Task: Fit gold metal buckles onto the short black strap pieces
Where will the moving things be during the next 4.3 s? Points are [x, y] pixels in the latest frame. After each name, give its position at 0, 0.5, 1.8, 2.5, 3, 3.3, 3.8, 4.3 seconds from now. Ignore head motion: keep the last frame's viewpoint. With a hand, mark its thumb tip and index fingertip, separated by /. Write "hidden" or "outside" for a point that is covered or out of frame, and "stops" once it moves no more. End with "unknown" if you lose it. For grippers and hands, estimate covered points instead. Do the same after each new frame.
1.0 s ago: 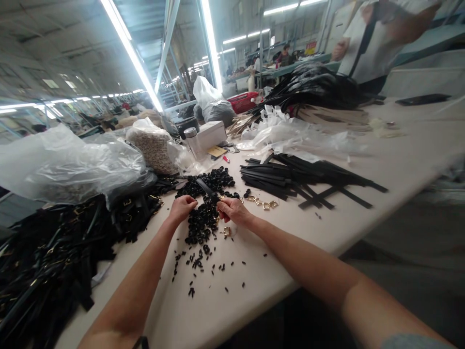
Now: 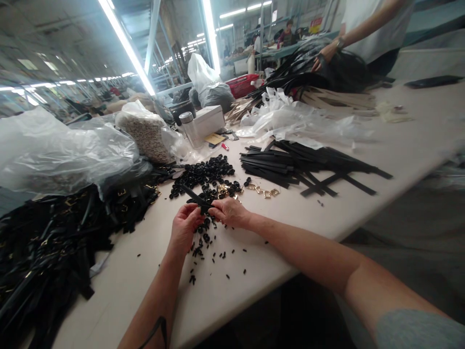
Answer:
short black strap with gold buckle: [198, 201] [199, 197] [200, 201] [194, 205] [191, 204] [188, 205] [193, 202] [132, 218]
left hand: [200, 209]/[197, 207] [197, 206]/[194, 206] [212, 215]/[211, 211] [200, 209]/[202, 210] unknown
right hand: [208, 210]/[216, 217] [209, 209]/[212, 217] [207, 216]/[210, 218] [209, 219]/[212, 226] [209, 218]/[212, 224] [208, 215]/[204, 205] [210, 210]/[207, 198] [223, 186]/[224, 179]

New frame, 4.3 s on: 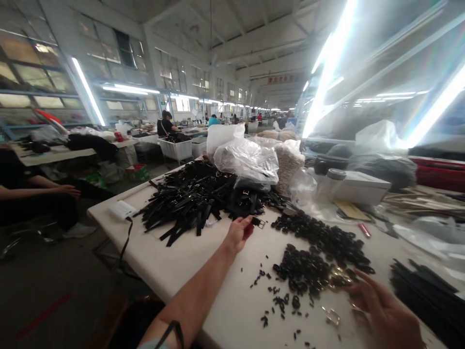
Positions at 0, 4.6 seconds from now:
left hand: [253, 214]/[248, 217] [314, 275]/[307, 266]
right hand: [357, 280]/[354, 269] [425, 310]/[403, 282]

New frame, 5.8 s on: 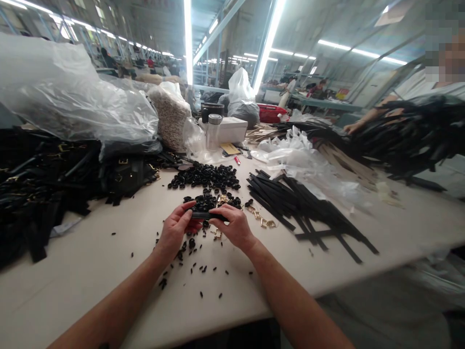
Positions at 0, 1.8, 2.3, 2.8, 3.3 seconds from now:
short black strap piece: [206, 216] [226, 220] [246, 228] [210, 220] [242, 211]
right hand: [210, 220]/[210, 212] [214, 221]/[217, 219] [204, 228]/[208, 220] [207, 225]/[209, 222] [231, 206]/[231, 208]

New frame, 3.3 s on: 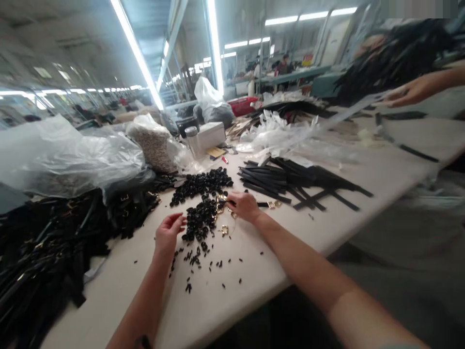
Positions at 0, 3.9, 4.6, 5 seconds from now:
short black strap piece: [238, 203] [214, 215] stops
left hand: [184, 218]/[182, 216] [213, 218]/[208, 214] [211, 216]/[212, 222] [208, 214]/[207, 224]
right hand: [228, 202]/[229, 204] [210, 220]/[209, 213] [210, 223]/[214, 219] [218, 217]/[217, 219]

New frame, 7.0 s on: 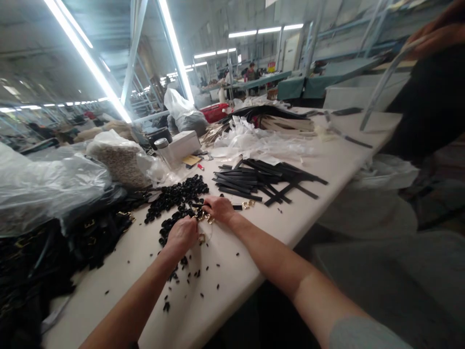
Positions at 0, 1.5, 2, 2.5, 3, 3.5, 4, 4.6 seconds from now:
short black strap piece: [217, 205] [181, 218] [182, 220] [183, 222] [184, 214] [192, 224] [200, 235] [193, 235]
left hand: [194, 226]/[195, 230] [176, 223]/[171, 222] unknown
right hand: [203, 206]/[205, 206] [186, 218]/[187, 215] [182, 232]/[183, 221] [182, 230]/[182, 220] [183, 221]/[184, 217] [183, 222]/[187, 226] [179, 225]/[183, 230] [177, 222]/[179, 227]

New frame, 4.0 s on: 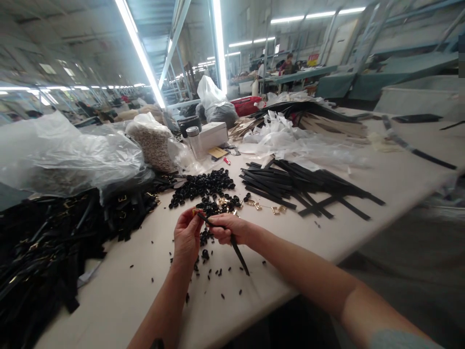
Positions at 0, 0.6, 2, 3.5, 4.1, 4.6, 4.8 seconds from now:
short black strap piece: [228, 236] [221, 233] [209, 219] [205, 219] [208, 218] [207, 217] [209, 221]
gold metal buckle: [198, 212] [201, 219] [207, 221] [209, 219] [211, 221] stops
left hand: [199, 215]/[193, 211] [198, 215]/[199, 210] [208, 219]/[203, 217] [208, 221]/[203, 217] stops

